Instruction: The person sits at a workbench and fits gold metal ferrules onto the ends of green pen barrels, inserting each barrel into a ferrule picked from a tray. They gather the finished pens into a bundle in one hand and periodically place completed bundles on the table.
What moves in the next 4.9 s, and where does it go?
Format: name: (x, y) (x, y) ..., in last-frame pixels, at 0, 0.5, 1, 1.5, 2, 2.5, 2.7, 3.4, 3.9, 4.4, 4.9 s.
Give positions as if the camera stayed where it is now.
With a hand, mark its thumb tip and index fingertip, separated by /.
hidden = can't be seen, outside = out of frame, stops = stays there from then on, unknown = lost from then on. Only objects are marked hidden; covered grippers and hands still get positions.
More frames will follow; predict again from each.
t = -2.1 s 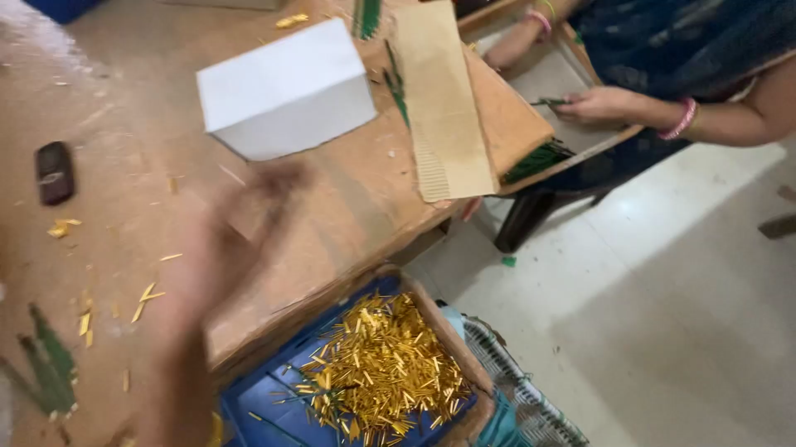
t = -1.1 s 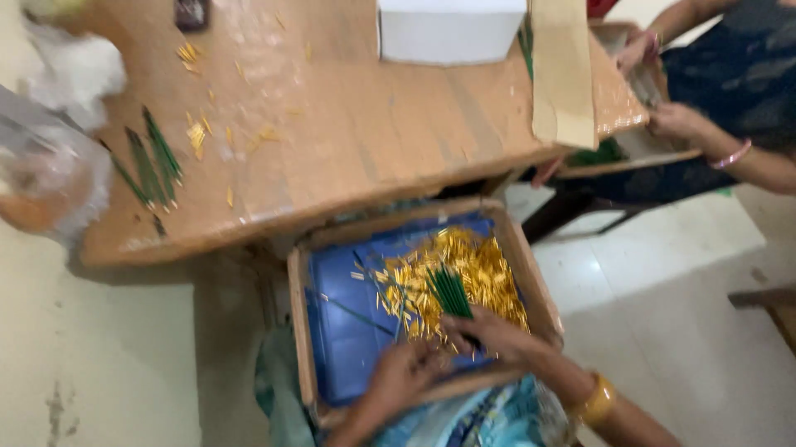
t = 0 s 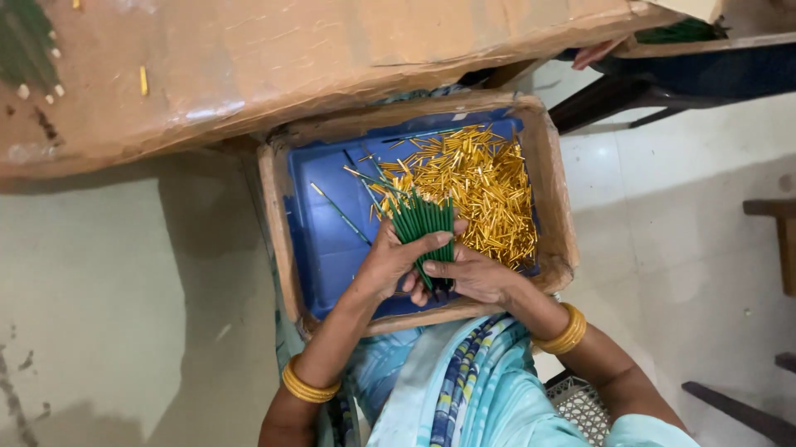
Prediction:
bundle of green pen barrels: (427, 238) (434, 230) (440, 219) (448, 222) (452, 220) (451, 220) (461, 214) (468, 214) (475, 217) (455, 203) (451, 217)
green pen barrel: hidden hidden hidden hidden hidden hidden hidden (429, 193) (362, 216) (7, 57) hidden
left hand: (442, 234)/(452, 218) (457, 226)/(463, 216) (455, 220)/(472, 206) (451, 216)/(478, 208) (447, 218)/(458, 230) (450, 218)/(456, 232) (457, 222)/(464, 230) (453, 220)/(461, 210) (349, 200)/(340, 195) (69, 88)/(34, 73) (446, 215)/(461, 210)
right hand: (427, 264)/(412, 271) (428, 268)/(418, 283) (427, 265)/(415, 277) (430, 265)/(413, 276) (435, 265)/(417, 273) (435, 266)/(415, 275) (439, 258)/(423, 267) (444, 256)/(428, 259) (442, 255)/(425, 254) (429, 242)/(414, 242) (432, 258)/(419, 263)

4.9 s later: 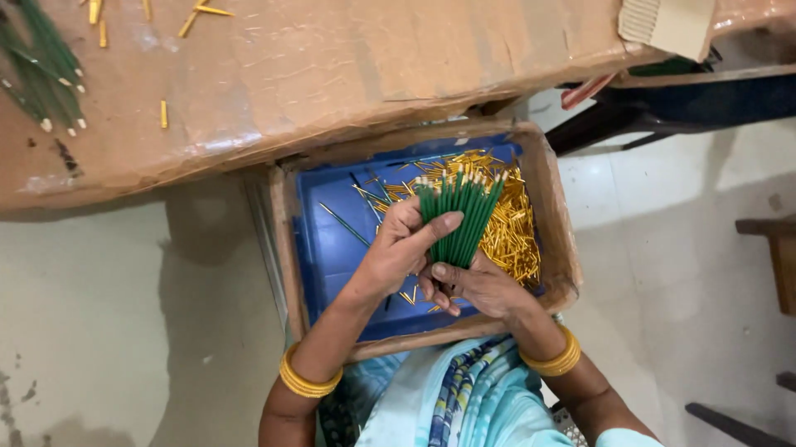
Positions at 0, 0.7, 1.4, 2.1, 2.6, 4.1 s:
green pen barrel: hidden hidden (420, 208) (33, 96) (21, 33) hidden
left hand: (452, 220)/(467, 216) (454, 215)/(457, 215) (440, 200)/(442, 182) outside (18, 89)/outside (475, 227)/(474, 209)
right hand: (437, 265)/(424, 270) (441, 261)/(422, 267) (439, 260)/(422, 261) (436, 265)/(416, 266) (432, 257)/(413, 258) (437, 259)/(430, 270)

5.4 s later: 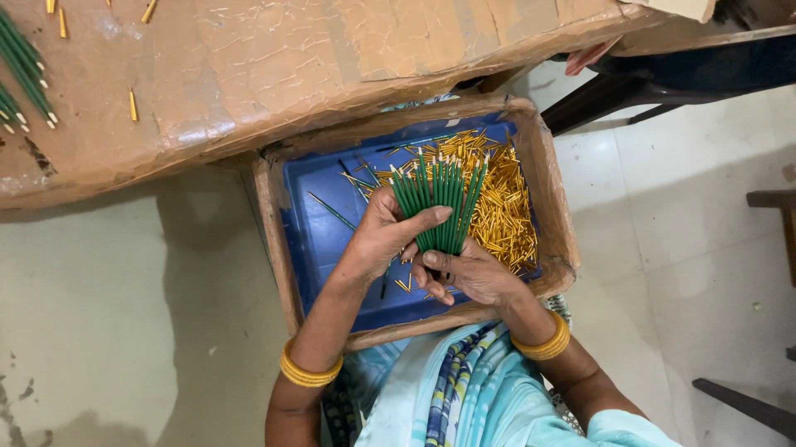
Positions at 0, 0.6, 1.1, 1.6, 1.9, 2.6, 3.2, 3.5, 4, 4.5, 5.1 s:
bundle of green pen barrels: (440, 214) (437, 213) (446, 212) (448, 211) (449, 211) (456, 153) (495, 242) outside (541, 120) (505, 167) (502, 214)
green pen barrel: (386, 281) (386, 281) (386, 281) (386, 281) (386, 281) (386, 281) (386, 281) (386, 281) (386, 281) (379, 230) (389, 254)
left hand: (444, 212)/(451, 210) (455, 215)/(451, 215) (435, 219)/(445, 231) (439, 218)/(423, 246) (440, 220)/(422, 247) (489, 141)/(479, 175) (491, 246)/(529, 267) (433, 279)/(430, 273) (391, 265)/(385, 259) (389, 267)/(383, 261) (394, 280)/(398, 271)
right hand: (426, 253)/(411, 256) (427, 255)/(421, 264) (433, 250)/(414, 250) (434, 251)/(416, 251) (435, 250)/(416, 250) (455, 231)/(442, 230) (510, 342)/(501, 313) (712, 89)/(648, 82) (522, 98)/(515, 121) (470, 159)/(472, 173) (458, 222)/(456, 222)

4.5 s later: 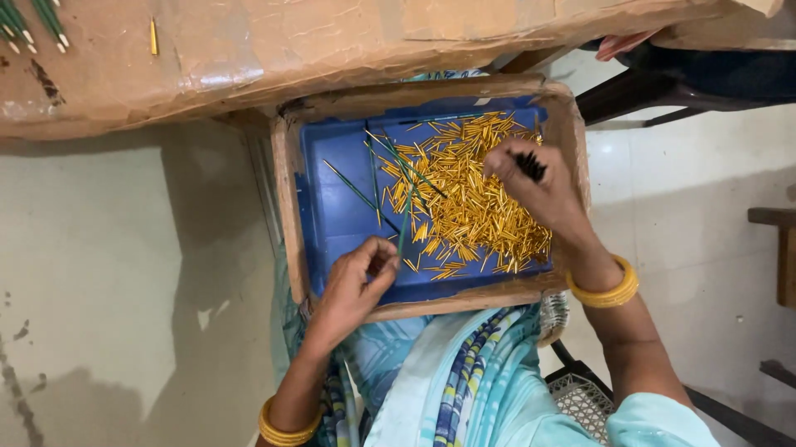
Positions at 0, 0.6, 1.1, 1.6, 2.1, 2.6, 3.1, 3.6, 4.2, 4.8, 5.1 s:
bundle of green pen barrels: (527, 168) (518, 216) (527, 273) (535, 250) (549, 247) (552, 245) (549, 244) (553, 240) (559, 243) (567, 247) (569, 248)
green pen barrel: (405, 226) (413, 257) (442, 304) (464, 279) (485, 271) (488, 272) (488, 274) (491, 272) (497, 274) (517, 279) (528, 288)
green pen barrel with gold ferrule: (373, 171) (373, 171) (373, 171) (373, 171) (362, 172) (359, 223) (332, 207) (335, 180) stops
pair of green pen barrels: (404, 165) (404, 165) (404, 165) (404, 165) (404, 165) (404, 165) (404, 165) (404, 165) (404, 165) (386, 169) (350, 184)
left hand: (394, 260)/(389, 253) (401, 275)/(405, 265) (447, 284)/(449, 282) (406, 244)/(409, 228) (363, 179)/(353, 157) (355, 212)/(361, 204) (348, 221)/(347, 213) (422, 405)/(454, 367) outside/(506, 433) (395, 168)/(377, 171) (364, 188)/(346, 190)
right hand: (492, 156)/(491, 171) (472, 220)/(469, 220) (474, 272)/(463, 245) (497, 245)/(494, 252) (522, 231)/(517, 240) (530, 228)/(522, 239) (529, 227)/(520, 239) (533, 223)/(522, 234) (539, 222)/(530, 234) (548, 224)/(538, 236) (552, 224)/(538, 237)

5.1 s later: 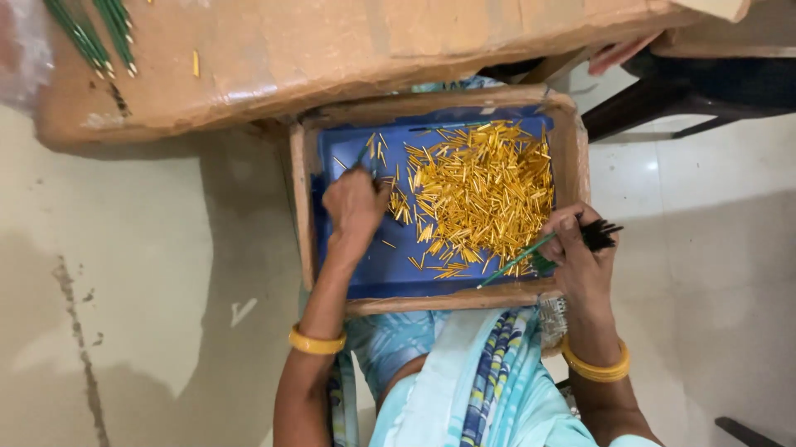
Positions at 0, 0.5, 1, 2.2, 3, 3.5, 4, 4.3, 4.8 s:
bundle of green pen barrels: (582, 240) (581, 228) (587, 211) outside outside (495, 4) (464, 31) (448, 28) (459, 6)
green pen barrel: (517, 260) (519, 247) (530, 229) (531, 42) hidden hidden hidden hidden hidden
pair of green pen barrels: (371, 180) (349, 199) stops
left hand: (385, 185)/(369, 187) (391, 165)/(394, 152) (431, 162)/(434, 153) (356, 228)/(356, 221) (510, 48)/(497, 19) (500, 44)/(494, 17) (492, 47)/(486, 8) (504, 46)/(510, 24) (494, 39)/(498, 29)
right hand: (564, 216)/(552, 229) (567, 204)/(556, 219) (571, 188)/(560, 204) outside outside outside outside outside/(429, 2) outside/(451, 8)

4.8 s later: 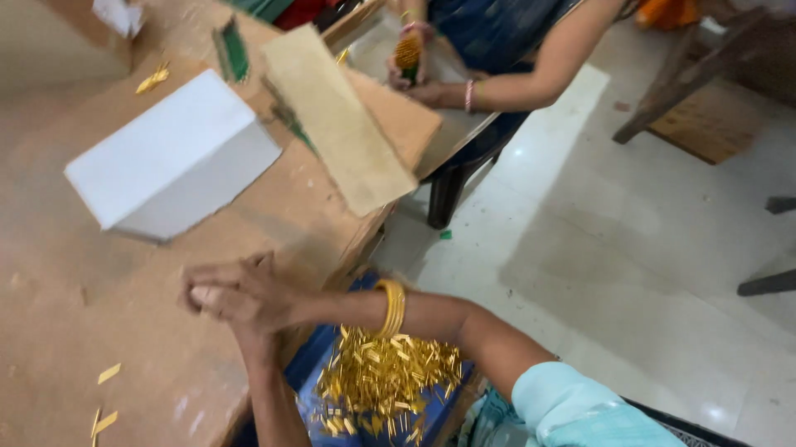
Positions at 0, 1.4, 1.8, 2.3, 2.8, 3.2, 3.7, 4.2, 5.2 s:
bundle of green pen barrels: (205, 298) (260, 242) (286, 240) (291, 229) (295, 235) (292, 236) (298, 241) (304, 274) (271, 252)
white cardboard box: (174, 155) (198, 158) (139, 177) (139, 177) (139, 177) (139, 177) (139, 177) (139, 177) (128, 187)
left hand: (254, 277)/(253, 267) (157, 212)/(117, 195) (179, 226)/(152, 211) (190, 287)/(134, 264) (106, 241)/(55, 229) (67, 252)/(9, 255) (159, 368)/(82, 379) (188, 441)/(163, 430) (149, 259)/(35, 237)
right hand: (201, 297)/(196, 313) (259, 237)/(247, 253) (286, 228)/(278, 246) (305, 195)/(294, 208) (309, 196)/(301, 210) (305, 194)/(299, 210) (309, 198)/(307, 215) (317, 232)/(308, 243) (255, 211)/(248, 228)

